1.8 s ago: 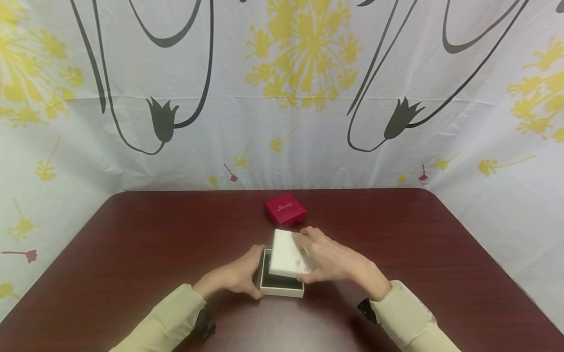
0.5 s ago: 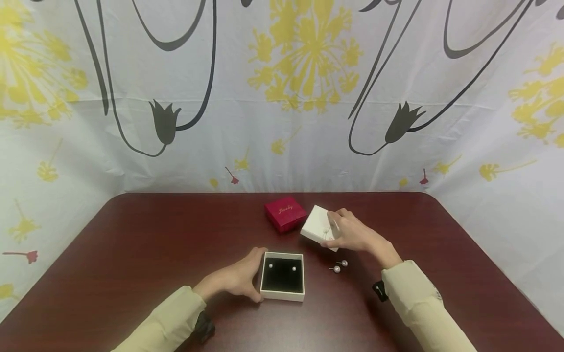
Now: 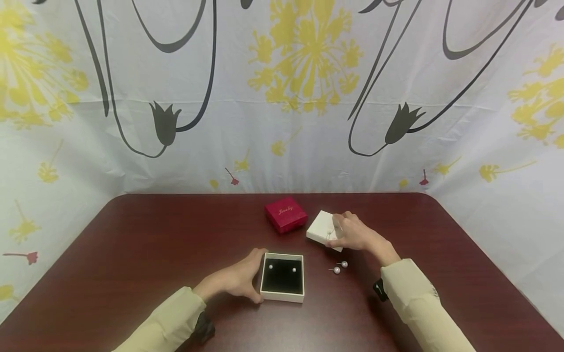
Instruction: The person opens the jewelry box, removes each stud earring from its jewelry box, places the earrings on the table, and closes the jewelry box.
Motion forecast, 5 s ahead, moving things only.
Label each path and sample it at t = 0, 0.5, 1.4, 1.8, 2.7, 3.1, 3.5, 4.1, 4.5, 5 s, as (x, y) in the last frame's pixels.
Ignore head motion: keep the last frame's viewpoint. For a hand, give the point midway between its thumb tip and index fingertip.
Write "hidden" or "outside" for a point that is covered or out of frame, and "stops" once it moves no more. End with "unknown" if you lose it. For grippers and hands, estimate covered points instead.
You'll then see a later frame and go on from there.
right hand: (336, 235) (335, 237) (332, 236) (329, 232) (318, 228) (305, 237) (297, 254) (290, 273) (291, 277) (295, 273)

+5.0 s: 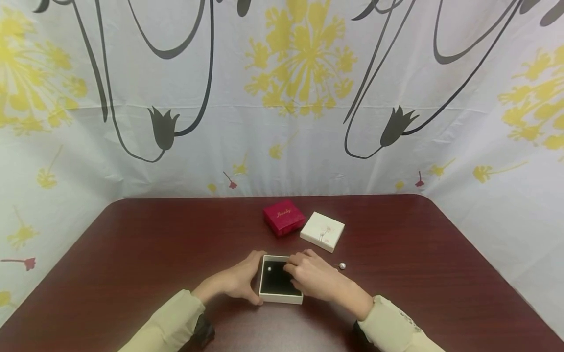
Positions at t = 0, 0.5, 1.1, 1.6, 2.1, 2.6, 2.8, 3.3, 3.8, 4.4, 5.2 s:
small pearl stud earring: hidden hidden hidden hidden hidden hidden hidden (316, 254) (329, 271) (330, 271) hidden
right hand: (293, 275) (297, 273) (297, 272) (297, 271) (299, 268) (308, 259) (313, 256) (322, 254) (333, 259) (338, 264) (336, 267)

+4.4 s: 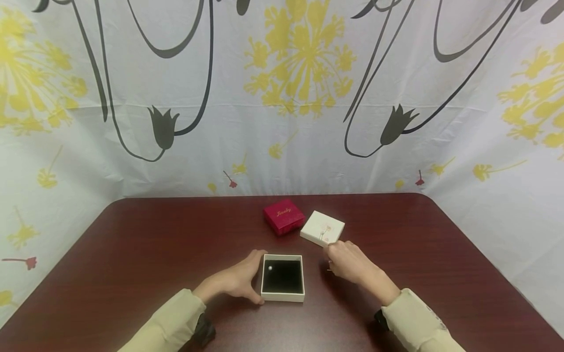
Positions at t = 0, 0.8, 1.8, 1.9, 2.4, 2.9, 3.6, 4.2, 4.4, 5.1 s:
right hand: (339, 262) (336, 266) (332, 265) (329, 263) (315, 253) (301, 254) (279, 262) (273, 266) (273, 269) (273, 272)

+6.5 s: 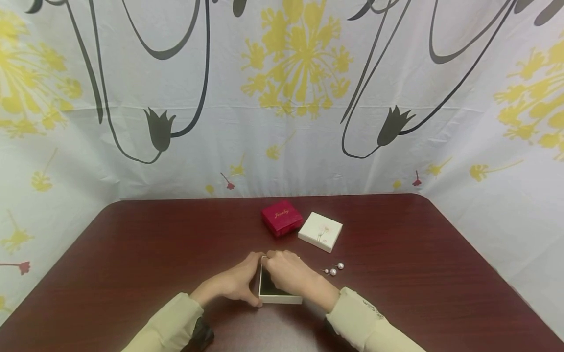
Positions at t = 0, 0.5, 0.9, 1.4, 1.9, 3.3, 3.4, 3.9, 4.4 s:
small pearl stud earring: hidden hidden hidden hidden (312, 253) (320, 274) stops
right hand: (276, 270) (283, 267) (290, 264) (303, 258) (318, 255) (330, 272) stops

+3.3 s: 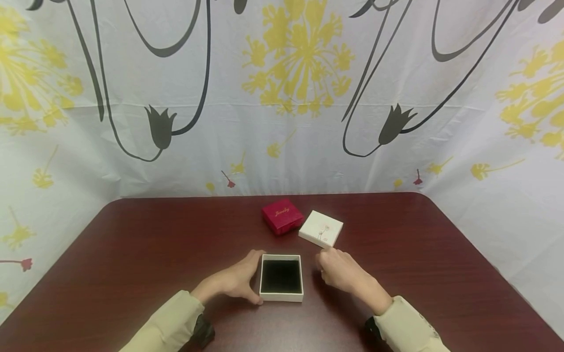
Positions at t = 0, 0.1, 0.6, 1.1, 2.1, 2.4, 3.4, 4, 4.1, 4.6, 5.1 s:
right hand: (330, 270) (331, 271) (332, 274) (333, 273) (325, 237) (325, 231) (325, 231) (328, 238) (328, 238) (331, 238) (322, 235)

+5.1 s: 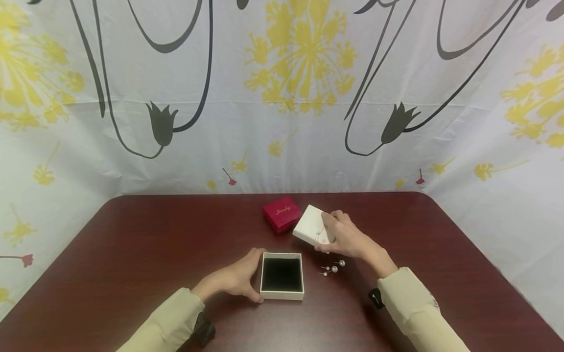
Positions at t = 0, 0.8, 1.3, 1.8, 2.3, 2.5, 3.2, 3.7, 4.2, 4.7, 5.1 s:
white jewelry box lid: (315, 227) (295, 243) (288, 258) (285, 266) (283, 269) stops
right hand: (324, 234) (304, 247) (297, 261) (294, 269) (292, 273) (291, 274) (290, 278) (293, 278) (297, 276) stops

